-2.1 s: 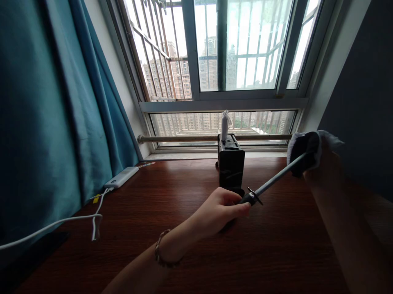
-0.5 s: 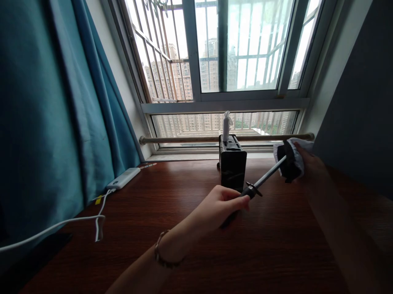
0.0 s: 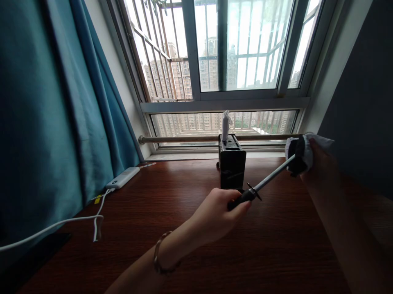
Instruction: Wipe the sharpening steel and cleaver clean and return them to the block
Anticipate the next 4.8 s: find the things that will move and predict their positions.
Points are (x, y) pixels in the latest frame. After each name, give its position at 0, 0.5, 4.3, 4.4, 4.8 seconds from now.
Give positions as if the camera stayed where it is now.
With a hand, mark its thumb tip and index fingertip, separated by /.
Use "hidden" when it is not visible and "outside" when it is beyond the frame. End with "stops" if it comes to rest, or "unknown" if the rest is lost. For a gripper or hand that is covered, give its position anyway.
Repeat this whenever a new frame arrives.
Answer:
black-handled sharpening steel: (262, 184) (256, 181) (260, 180) (258, 182) (273, 153)
white and black cloth: (301, 154) (278, 163) hidden (275, 177) (256, 187)
left hand: (251, 205)/(248, 213) (242, 204)/(237, 207) (256, 206)/(248, 216) (255, 206)/(247, 216) (247, 200)/(243, 207)
right hand: (307, 141)/(307, 139) (278, 147)/(276, 153) unknown

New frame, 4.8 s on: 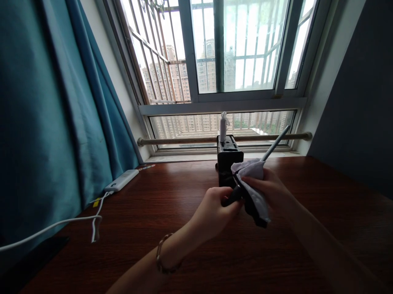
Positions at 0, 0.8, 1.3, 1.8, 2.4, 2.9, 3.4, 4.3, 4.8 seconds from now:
black-handled sharpening steel: (268, 154) (250, 190) (258, 183) (232, 165) (181, 103) (204, 109) (215, 111) (230, 101) (230, 120)
white and black cloth: (252, 188) (274, 170) (271, 173) (276, 169) (278, 183) (275, 183) stops
left hand: (243, 201)/(239, 209) (243, 208)/(239, 210) (256, 224)/(258, 191) (216, 169)/(218, 168) (165, 92)/(164, 90) (197, 95)/(194, 97) (212, 96)/(210, 98) (236, 87)/(234, 90) (234, 114)/(228, 111)
right hand: (240, 178)/(240, 176) (272, 161)/(272, 162) (270, 164)/(271, 168) (277, 152)/(277, 161) (283, 175)/(283, 183) (278, 174)/(278, 183) (277, 175)/(277, 183) stops

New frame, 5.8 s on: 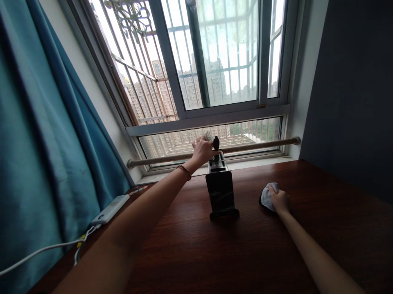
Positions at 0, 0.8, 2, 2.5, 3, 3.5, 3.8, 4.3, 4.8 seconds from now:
white and black cloth: (268, 197) (269, 197) hidden (214, 249) (235, 248) (247, 256) (238, 264) (252, 243) (287, 204)
cleaver with white-wrapped handle: (207, 139) (208, 146) (134, 164) (144, 240) (221, 261) (235, 251) (229, 247) (231, 252) (236, 263)
left hand: (221, 151)/(214, 149) (214, 154)/(212, 145) (121, 179)/(99, 172) (153, 229)/(137, 217) (221, 274)/(214, 253) (237, 260)/(236, 292) (239, 280)/(228, 291) (243, 289)/(235, 280) outside/(232, 293)

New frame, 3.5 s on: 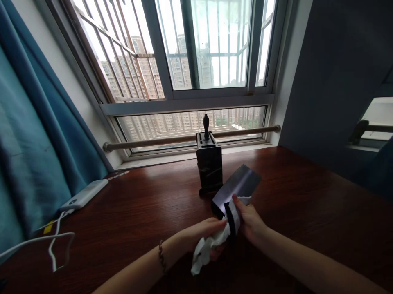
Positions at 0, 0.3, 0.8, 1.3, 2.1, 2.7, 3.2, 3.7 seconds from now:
white and black cloth: (233, 215) (226, 221) (237, 206) (267, 177) (244, 187) (245, 187) (247, 186) (230, 203)
cleaver with white-wrapped handle: (226, 200) (222, 204) (223, 209) (227, 214) (227, 217) (226, 218) (227, 219) (227, 227)
left hand: (226, 217)/(223, 243) (227, 233)/(216, 244) (229, 239)/(223, 236) (225, 252)/(220, 244) (223, 254)/(221, 245) (223, 257)/(220, 247) stops
right hand: (235, 195)/(232, 202) (222, 219)/(220, 215) (232, 196)/(233, 194) (267, 170)/(273, 171) (237, 200)/(235, 188) (237, 200)/(235, 189) (241, 195)/(237, 186) (231, 217)/(223, 205)

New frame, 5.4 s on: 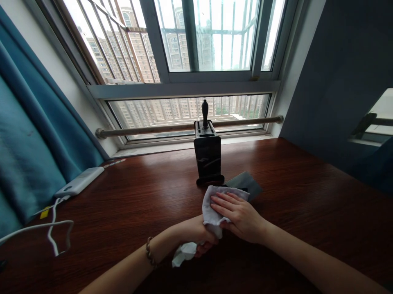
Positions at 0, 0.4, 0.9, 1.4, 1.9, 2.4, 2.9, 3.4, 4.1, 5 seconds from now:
white and black cloth: (220, 204) (233, 185) (242, 179) (219, 207) (250, 175) (223, 204) (225, 204) (249, 177) (246, 184) (250, 178)
cleaver with white-wrapped handle: hidden (222, 212) (221, 208) (242, 182) (220, 207) (226, 184) (222, 185) (221, 203) (216, 203) (223, 206)
right hand: (218, 224)/(211, 205) (228, 198)/(223, 184) (235, 190)/(233, 178) (220, 230)/(210, 212) (244, 181)/(241, 174) (224, 218)/(213, 211) (232, 211)/(221, 214) (250, 171)/(247, 171) (249, 186)/(242, 178) (252, 177)/(249, 171)

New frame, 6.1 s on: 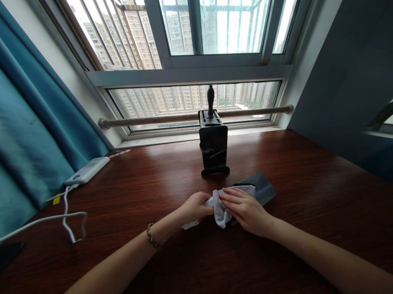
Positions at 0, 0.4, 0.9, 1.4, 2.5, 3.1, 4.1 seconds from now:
white and black cloth: (228, 204) (230, 206) (253, 172) (229, 205) (243, 180) (235, 206) (252, 174)
cleaver with white-wrapped handle: (261, 188) (257, 182) (227, 196) (243, 180) (224, 193) (226, 186) (223, 190)
right hand: (229, 210)/(218, 201) (233, 209)/(221, 207) (253, 174)/(247, 166) (230, 214)/(218, 206) (247, 182)/(240, 179) (239, 205)/(231, 207) (259, 172)/(251, 170)

